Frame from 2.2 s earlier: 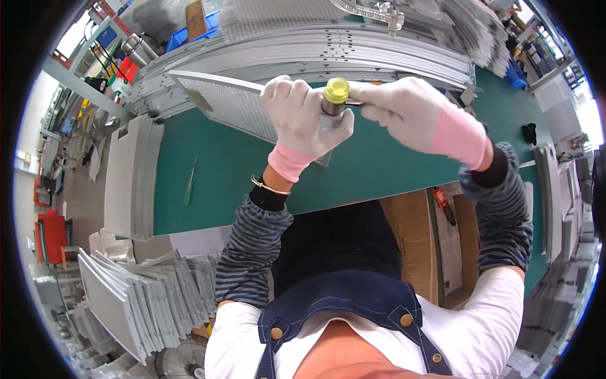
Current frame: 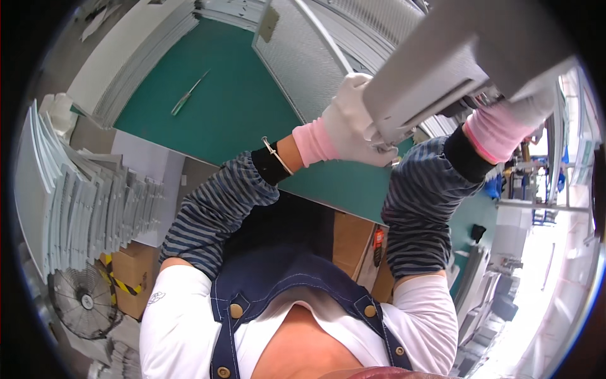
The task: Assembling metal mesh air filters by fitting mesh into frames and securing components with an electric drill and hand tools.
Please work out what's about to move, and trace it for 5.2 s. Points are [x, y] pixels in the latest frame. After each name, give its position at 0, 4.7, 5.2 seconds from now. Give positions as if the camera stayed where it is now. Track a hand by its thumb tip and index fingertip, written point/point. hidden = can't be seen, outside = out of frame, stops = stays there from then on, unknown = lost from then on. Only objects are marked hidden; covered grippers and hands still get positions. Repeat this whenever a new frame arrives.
framed metal mesh filter: [303, 66] [346, 208] [337, 209]
black and orange electric drill: [483, 98] [477, 138] [434, 140]
left hand: [389, 152]/[393, 136] [343, 186]/[355, 173] [346, 189]/[360, 171]

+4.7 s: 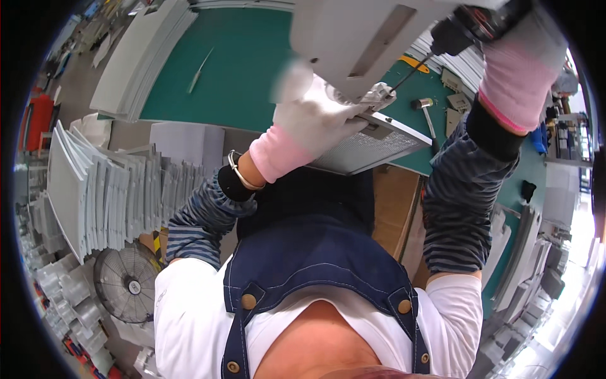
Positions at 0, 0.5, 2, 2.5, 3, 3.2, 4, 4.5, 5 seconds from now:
framed metal mesh filter: [365, 147] [360, 149] [346, 153] [317, 111] [328, 65] [312, 64] [300, 82] [322, 126] [319, 127]
black and orange electric drill: [473, 27] [447, 56] [376, 52] hidden hidden hidden hidden hidden hidden
left hand: [359, 124]/[367, 106] [363, 127]/[371, 103] [357, 135]/[352, 117] [209, 76]/[208, 61] [212, 55]/[214, 47] [212, 88]/[205, 76] [216, 158]/[212, 137] [242, 85]/[252, 73] [252, 73]/[259, 54]

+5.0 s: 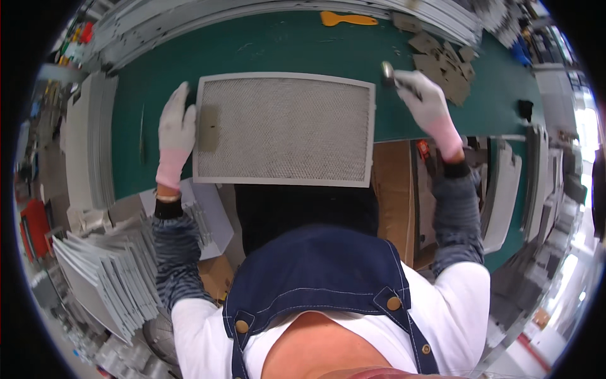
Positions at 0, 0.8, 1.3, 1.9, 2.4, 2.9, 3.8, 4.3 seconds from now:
framed metal mesh filter: [284, 130] [273, 123] [287, 97] [64, 292] [81, 281] stops
small mallet with black handle: [411, 90] [406, 95] [440, 110] stops
notched dense mesh sheet: [80, 142] [80, 142] [80, 142] [80, 142] [80, 142] [80, 142] [77, 119] hidden
left hand: [191, 107]/[189, 85] [191, 104]/[192, 87] [182, 101]/[183, 83] [79, 323]/[79, 320] [58, 296]/[56, 297] [111, 73]/[88, 74] [68, 75]/[55, 79] unknown
right hand: [401, 91]/[397, 78] [393, 92]/[375, 79] [361, 158]/[342, 142] [240, 192]/[205, 169] [336, 84]/[324, 65] outside unknown

